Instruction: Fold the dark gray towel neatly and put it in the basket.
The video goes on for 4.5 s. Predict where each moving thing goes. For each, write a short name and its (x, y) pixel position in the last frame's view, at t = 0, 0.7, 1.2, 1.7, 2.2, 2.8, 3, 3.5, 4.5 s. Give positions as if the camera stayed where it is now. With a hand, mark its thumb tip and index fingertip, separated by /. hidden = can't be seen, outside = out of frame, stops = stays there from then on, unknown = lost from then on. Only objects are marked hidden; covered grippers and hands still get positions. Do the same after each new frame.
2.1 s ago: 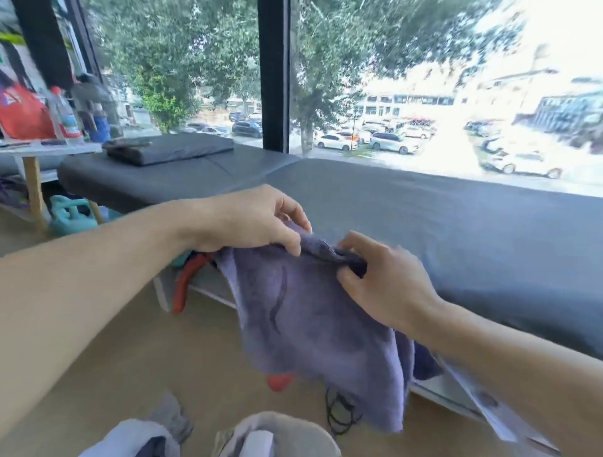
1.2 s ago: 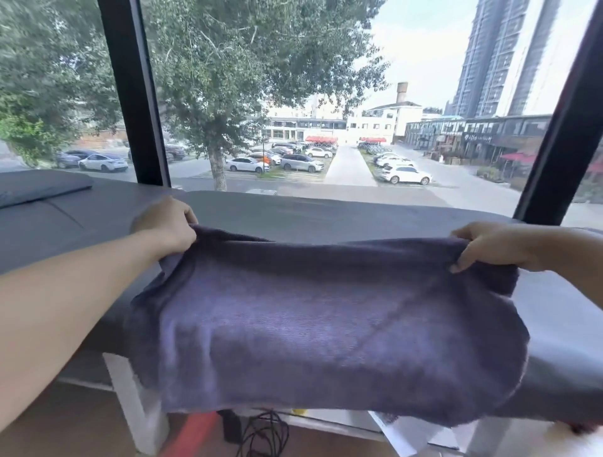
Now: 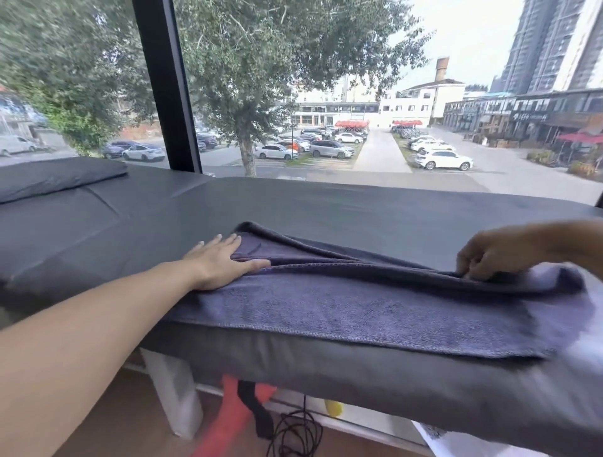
dark gray towel with logo: (367, 300) (362, 300) (373, 288) (349, 283) (407, 331) (377, 322) (377, 323) (365, 325) (376, 315)
left hand: (270, 259)/(240, 235) (241, 243)/(245, 243) (309, 235)/(291, 209) (570, 341)/(556, 331) (394, 262)/(395, 253) (272, 226)/(254, 232) (272, 229)/(261, 231) (227, 229)/(214, 217) (439, 324)/(450, 284)
right hand: (469, 284)/(470, 284) (458, 254)/(477, 245) (479, 247)/(502, 229) (537, 269)/(535, 274) (545, 255)/(540, 221) (401, 253)/(391, 242) (400, 254)/(390, 238) (374, 252)/(366, 235) (548, 267)/(555, 272)

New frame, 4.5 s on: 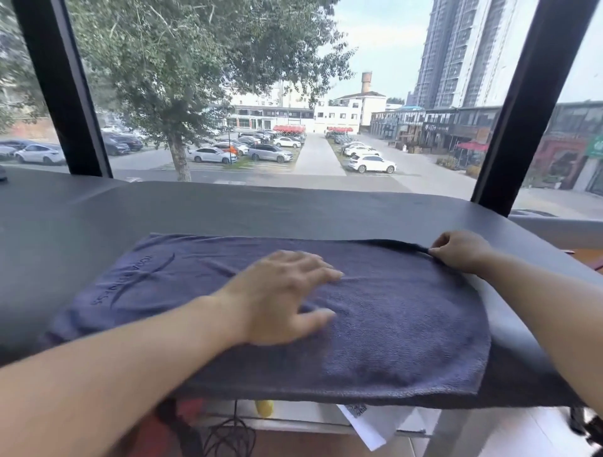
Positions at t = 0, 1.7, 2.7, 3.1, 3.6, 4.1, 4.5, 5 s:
dark gray towel with logo: (297, 311) (340, 309) (249, 353) (253, 344) (241, 349) (256, 344) (239, 333) (222, 317)
right hand: (428, 253)/(433, 257) (441, 168)/(443, 170) (177, 253)/(197, 257) (190, 244)/(201, 250) (178, 263)/(200, 261) (249, 215)/(244, 210) (283, 225)/(275, 221) (301, 192)/(292, 187)

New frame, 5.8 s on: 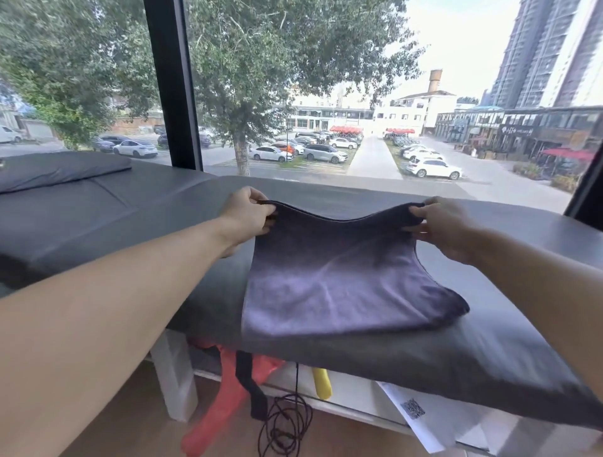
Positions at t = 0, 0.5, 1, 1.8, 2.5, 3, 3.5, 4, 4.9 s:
dark gray towel with logo: (339, 273) (347, 298) (350, 304) (355, 304) (363, 293) (393, 280) (316, 306) (309, 296) (315, 296)
left hand: (270, 209)/(266, 204) (258, 266)/(251, 260) (276, 290)/(232, 315) (294, 266)/(271, 271) (308, 237)/(286, 228) (393, 306)/(377, 262) (277, 269)/(286, 269) (280, 262)/(279, 273) (298, 283)/(294, 253)
right hand: (410, 213)/(410, 210) (417, 263)/(429, 250) (445, 280)/(423, 255) (399, 262)/(429, 278) (412, 263)/(437, 282) (437, 261)/(437, 259) (294, 279)/(296, 288) (312, 268)/(301, 242) (327, 255)/(330, 237)

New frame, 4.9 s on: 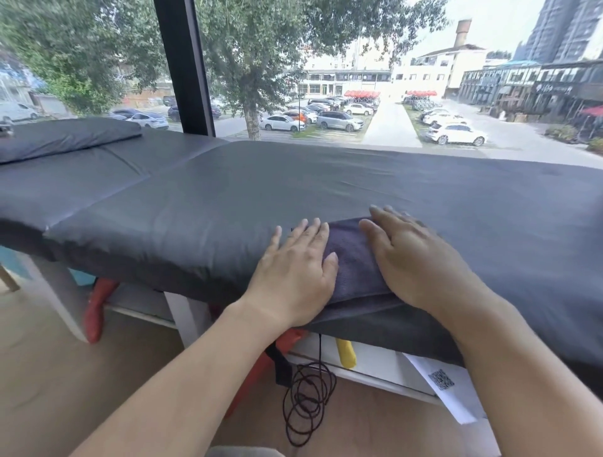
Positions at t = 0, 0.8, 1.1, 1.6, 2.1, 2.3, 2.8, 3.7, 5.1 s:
dark gray towel with logo: (351, 266) (338, 267) (345, 263) (347, 239) (317, 271) (321, 265) (335, 257) (337, 290) (181, 386)
left hand: (332, 251)/(324, 218) (332, 254)/(324, 220) (332, 253)/(315, 220) (321, 231)/(281, 199) (292, 229)/(300, 226) (290, 220)/(299, 221) (306, 260)/(305, 224) (259, 291)/(298, 307) (214, 391)/(216, 358)
right hand: (367, 218)/(367, 199) (342, 238)/(338, 213) (352, 247)/(377, 221) (362, 243)/(378, 208) (341, 237)/(336, 222) (341, 256)/(337, 234) (354, 237)/(348, 229) (408, 280)/(396, 304) (179, 369)/(189, 297)

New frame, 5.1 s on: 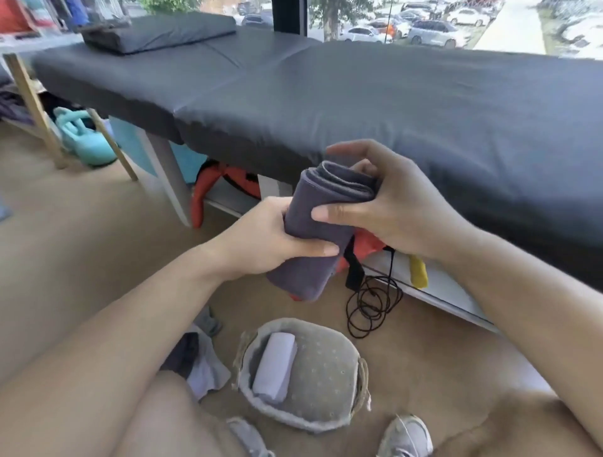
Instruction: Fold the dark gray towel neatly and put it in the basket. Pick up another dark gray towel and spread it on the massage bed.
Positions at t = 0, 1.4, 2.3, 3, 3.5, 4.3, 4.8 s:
dark gray towel with logo: (318, 229) (300, 373) (307, 357) (302, 365) (302, 365) (302, 365) hidden
dark gray towel: (181, 356) (181, 356) (181, 356) (155, 380) (140, 377) (226, 337) outside
left hand: (333, 248)/(333, 226) (281, 300)/(277, 278) (278, 295)/(277, 280) (186, 360)/(180, 364) (159, 352)/(162, 347) (273, 195)/(264, 202) (424, 195)/(445, 187)
right hand: (315, 217)/(323, 160) (313, 368)/(311, 372) (283, 376)/(280, 359) (214, 358)/(208, 348) (209, 352)/(202, 335) (266, 234)/(295, 250) outside/(566, 5)

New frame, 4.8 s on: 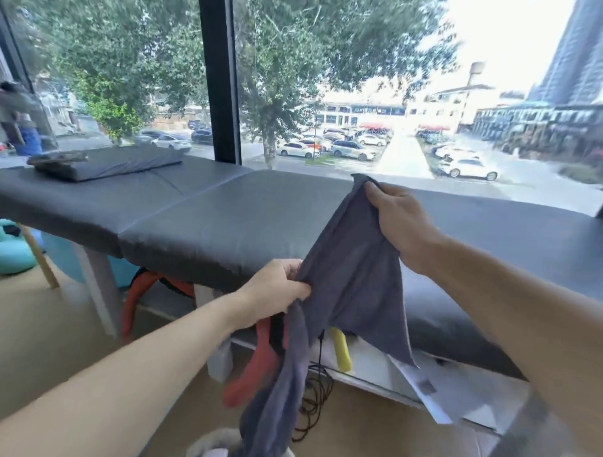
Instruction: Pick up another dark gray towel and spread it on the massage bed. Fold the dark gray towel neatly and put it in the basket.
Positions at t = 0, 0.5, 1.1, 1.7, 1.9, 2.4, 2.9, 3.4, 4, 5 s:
dark gray towel: (334, 287) (418, 285) (396, 268) (401, 261) (397, 264) (369, 258) (430, 296) (396, 289) (382, 287) (394, 283)
left hand: (304, 298)/(317, 291) (291, 299)/(318, 312) (266, 200)/(265, 201) (306, 218)/(276, 200) (354, 222)/(344, 204) (524, 276)/(510, 283) (362, 240)/(359, 230) (308, 216)/(308, 217) (305, 212)/(295, 211) (295, 214)/(289, 210)
right hand: (363, 182)/(352, 199) (549, 130)/(532, 130) (548, 226)/(551, 239) (514, 250)/(528, 249) (508, 252)/(521, 243) (530, 269)/(535, 269) (564, 263)/(565, 256) (454, 239)/(458, 246) (440, 236)/(453, 242) (514, 251)/(529, 260)

